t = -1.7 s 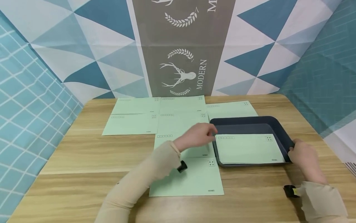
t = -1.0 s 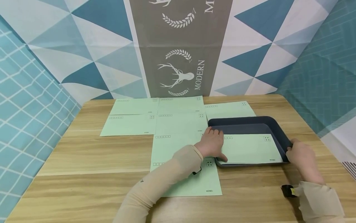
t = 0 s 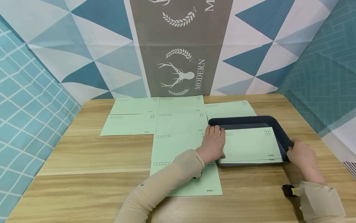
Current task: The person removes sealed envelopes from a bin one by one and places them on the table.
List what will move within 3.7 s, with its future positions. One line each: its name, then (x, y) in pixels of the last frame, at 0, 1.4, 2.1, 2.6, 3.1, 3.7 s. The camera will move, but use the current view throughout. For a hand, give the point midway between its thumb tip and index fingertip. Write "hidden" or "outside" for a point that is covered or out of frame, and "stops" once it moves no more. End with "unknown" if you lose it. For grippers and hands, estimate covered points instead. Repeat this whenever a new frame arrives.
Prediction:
light green envelope: (248, 144) (251, 140) (238, 131) (209, 127) (186, 126) (148, 124)
left hand: (222, 145) (228, 137) (211, 116) (178, 109) (153, 111) (113, 115)

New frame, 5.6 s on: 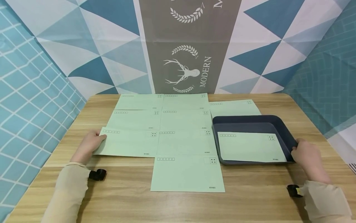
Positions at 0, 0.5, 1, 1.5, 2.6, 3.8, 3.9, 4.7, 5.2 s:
left hand: (100, 135) (100, 137) (101, 136) (101, 137) (210, 132) (228, 147) (229, 147) (228, 139) (229, 134)

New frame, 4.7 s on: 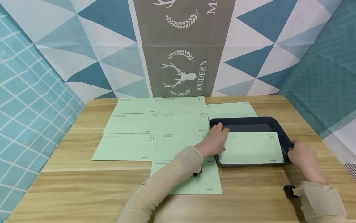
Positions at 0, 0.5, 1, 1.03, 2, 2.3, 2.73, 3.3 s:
light green envelope: (250, 147) (252, 146) (246, 138) (246, 139) (216, 141) (204, 142) (172, 148) (131, 165)
left hand: (225, 141) (225, 135) (223, 128) (223, 127) (183, 121) (170, 123) (141, 130) (103, 146)

